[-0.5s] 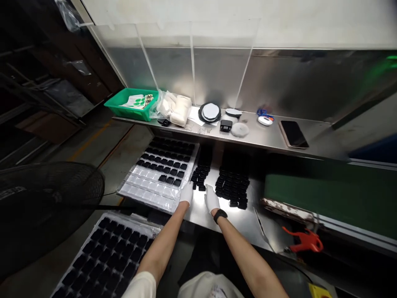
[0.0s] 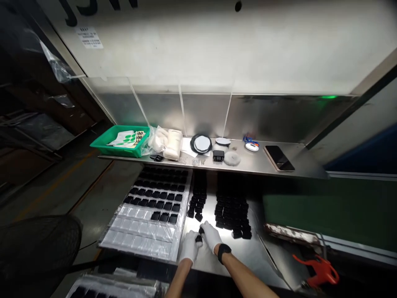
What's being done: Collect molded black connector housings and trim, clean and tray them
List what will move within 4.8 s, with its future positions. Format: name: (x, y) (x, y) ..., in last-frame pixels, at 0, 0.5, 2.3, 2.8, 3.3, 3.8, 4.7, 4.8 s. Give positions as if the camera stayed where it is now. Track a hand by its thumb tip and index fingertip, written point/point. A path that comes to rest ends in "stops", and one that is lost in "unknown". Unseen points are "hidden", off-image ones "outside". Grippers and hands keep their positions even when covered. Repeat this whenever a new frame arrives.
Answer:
black connector housing: (198, 238) (204, 255) outside outside outside outside outside outside
black connector housing: (209, 234) (219, 250) outside outside outside outside outside outside
left hand: (200, 244)/(201, 240) (215, 249)/(212, 249) outside outside outside (257, 290)/outside outside outside

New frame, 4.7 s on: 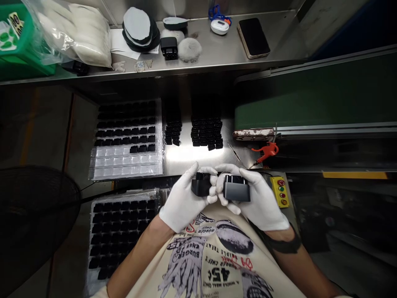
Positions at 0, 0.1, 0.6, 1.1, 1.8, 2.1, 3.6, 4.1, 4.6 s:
black connector housing: (201, 185) (201, 185) (213, 186) (220, 185) (223, 179) (222, 179) (208, 175) stops
black connector housing: (236, 189) (238, 189) (248, 186) (245, 183) (252, 198) (257, 181) (241, 177) (239, 179) (244, 174)
left hand: (206, 163)/(215, 172) (206, 164)/(216, 172) (206, 165)/(226, 171) (208, 163)/(233, 172) (215, 165)/(230, 168) (211, 162)/(231, 169) (208, 165)/(219, 160) (199, 158)/(219, 165) (229, 184)/(225, 174)
right hand: (238, 167)/(217, 172) (237, 170)/(218, 170) (241, 166)/(230, 170) (245, 159)/(233, 173) (247, 172)/(233, 186) (257, 158)/(241, 166) (235, 165)/(228, 158) (249, 161)/(228, 158) (236, 170)/(232, 153)

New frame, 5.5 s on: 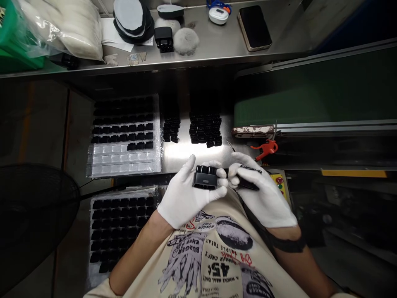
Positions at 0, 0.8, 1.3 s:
black connector housing: (249, 178) (241, 182) (237, 176)
left hand: (197, 154)/(215, 165) (197, 158)/(226, 167) (209, 165)/(222, 162)
right hand: (238, 167)/(233, 156) (249, 154)/(227, 169) (250, 153)/(229, 164)

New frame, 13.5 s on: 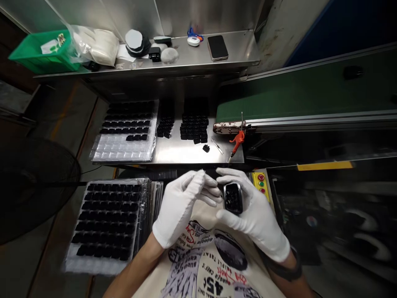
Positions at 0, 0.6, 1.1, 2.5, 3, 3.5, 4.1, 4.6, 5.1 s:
orange air blow gun: (238, 141) (238, 141) (238, 141) (238, 141) (238, 141) (238, 139) (208, 186) (206, 183) (204, 188)
black connector housing: (233, 198) (224, 197) (217, 189) hidden (123, 137) stops
black connector housing: (206, 148) (206, 148) (206, 148) (204, 146) (179, 145) (173, 145) (180, 167) (177, 166) (177, 174)
left hand: (206, 169)/(214, 185) (197, 162)/(204, 179) (185, 150)/(192, 166) unknown
right hand: (211, 214)/(216, 182) (203, 209)/(205, 176) (194, 186)/(191, 162) (204, 148)/(206, 145) (175, 145)/(179, 145) (231, 142)/(240, 142) (216, 188)/(216, 192) (213, 189)/(214, 191) (211, 192)/(213, 195)

